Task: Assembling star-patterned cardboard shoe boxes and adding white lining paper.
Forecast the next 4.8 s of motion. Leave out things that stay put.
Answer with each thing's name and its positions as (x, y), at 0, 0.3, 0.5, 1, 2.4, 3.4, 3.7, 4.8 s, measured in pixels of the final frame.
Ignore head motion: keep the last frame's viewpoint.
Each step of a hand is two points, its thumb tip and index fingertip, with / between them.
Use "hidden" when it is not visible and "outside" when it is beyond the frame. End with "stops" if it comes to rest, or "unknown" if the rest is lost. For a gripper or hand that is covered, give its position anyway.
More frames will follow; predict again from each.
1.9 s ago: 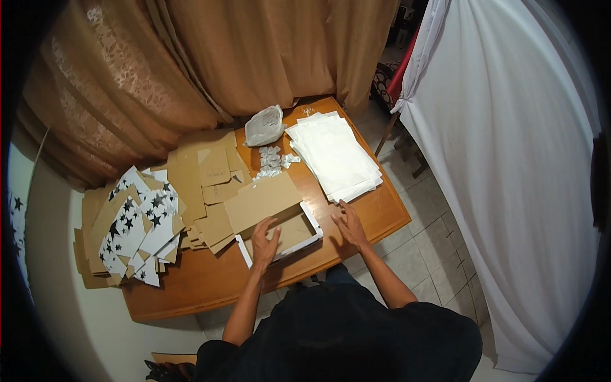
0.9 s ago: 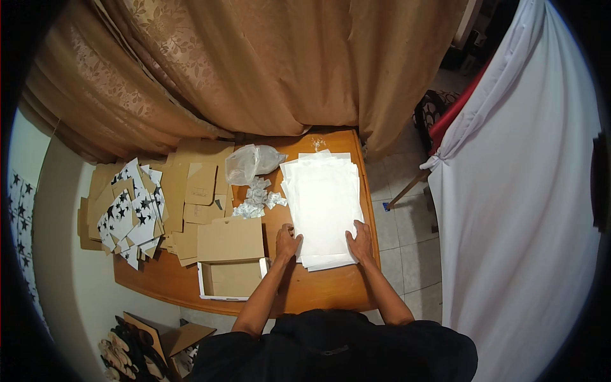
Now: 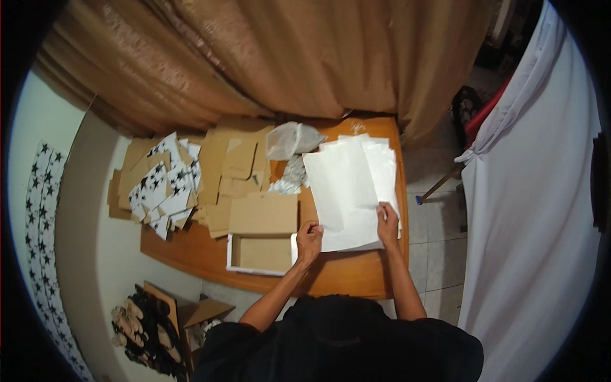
white lining paper sheet: (344, 196) (310, 212) (287, 232) (260, 246) (257, 248) (275, 249) (277, 252) (278, 254)
left hand: (321, 229)/(320, 226) (295, 242)/(284, 233) (254, 223)/(233, 208) (229, 225)/(233, 221) (240, 242)/(238, 232) (276, 262)/(273, 243) (275, 268)/(274, 247) (262, 258)/(275, 240)
right hand: (380, 208)/(379, 206) (353, 216)/(349, 211) (331, 228)/(325, 223) (293, 227)/(302, 213) (287, 248)/(288, 230) (288, 258)/(291, 238) (281, 267)/(292, 245) (299, 257)/(301, 243)

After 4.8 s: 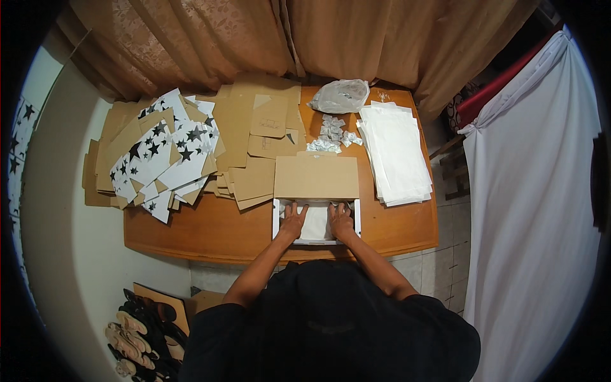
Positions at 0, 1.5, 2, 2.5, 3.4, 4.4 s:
star-patterned cardboard shoe box: (316, 201) (316, 201) (316, 201) (316, 201) (316, 201) (274, 215)
white lining paper sheet: (316, 221) (317, 222) (316, 221) (315, 223) (316, 223) (289, 223)
left hand: (293, 229)/(306, 207) (306, 237)/(297, 236) (298, 227)/(300, 220) (293, 229)/(304, 213) (305, 221)/(306, 214) (250, 230)/(243, 225)
right hand: (333, 222)/(334, 207) (338, 237)/(337, 236) (333, 225)/(333, 222) (333, 232)/(325, 210) (334, 215)/(335, 208) (322, 207)/(323, 193)

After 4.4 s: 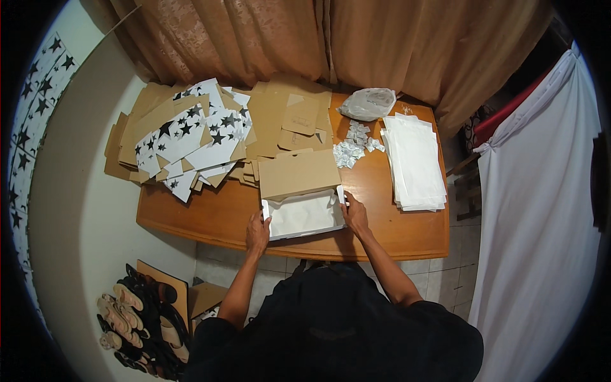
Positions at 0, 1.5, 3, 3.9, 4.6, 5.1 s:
small silica gel packets: hidden (346, 161) (351, 177) (299, 220) stops
left hand: (269, 220)/(263, 214) (347, 166)/(344, 162) (346, 178)/(346, 176) (291, 215)/(287, 211) (266, 182)/(252, 171) (257, 192)/(255, 187)
right hand: (342, 205)/(345, 192) (362, 179)/(364, 172) (349, 182)/(352, 180) (315, 217)/(314, 209) (333, 170)/(347, 154) (354, 169)/(344, 177)

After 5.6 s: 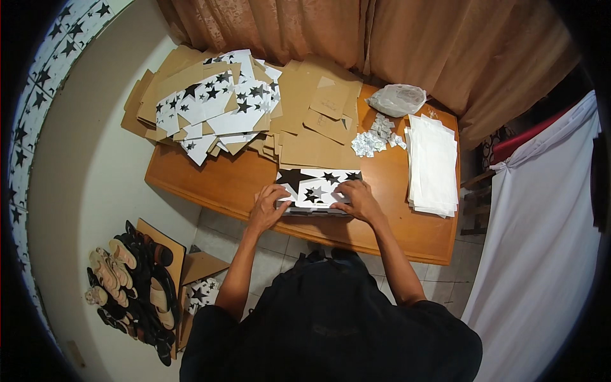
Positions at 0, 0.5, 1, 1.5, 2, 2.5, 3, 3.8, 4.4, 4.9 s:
left hand: (290, 204)/(287, 197) (303, 216)/(308, 197) (307, 210)/(311, 198) (311, 196)/(311, 187) (313, 201)/(316, 190) (313, 205)/(316, 197) (311, 212)/(315, 205) (314, 217)/(314, 208) unknown
right hand: (332, 209)/(339, 193) (326, 216)/(327, 200) (330, 208)/(327, 199) (333, 197)/(331, 195) (332, 201)/(331, 198) (331, 206)/(329, 199) (332, 214)/(328, 208) (327, 222)/(323, 213) stops

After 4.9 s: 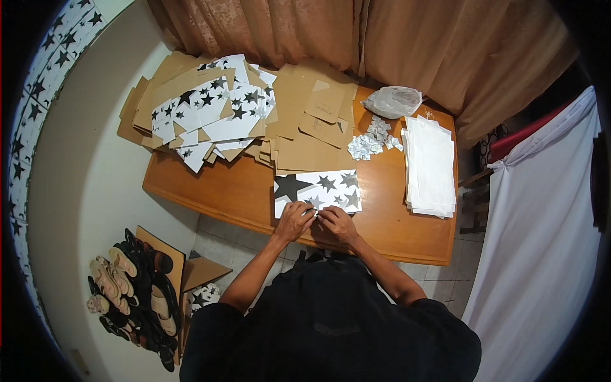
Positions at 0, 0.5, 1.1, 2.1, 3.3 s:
star-patterned cardboard shoe box: (317, 194) (318, 194) (317, 194) (314, 192) (176, 302)
left hand: (313, 219)/(314, 212) (313, 220)/(313, 213) (313, 219)/(314, 213) (346, 236)/(341, 225) (225, 322)/(184, 337)
right hand: (326, 225)/(320, 216) (327, 225)/(320, 215) (328, 223)/(321, 214) (349, 174)/(355, 162) (218, 286)/(186, 262)

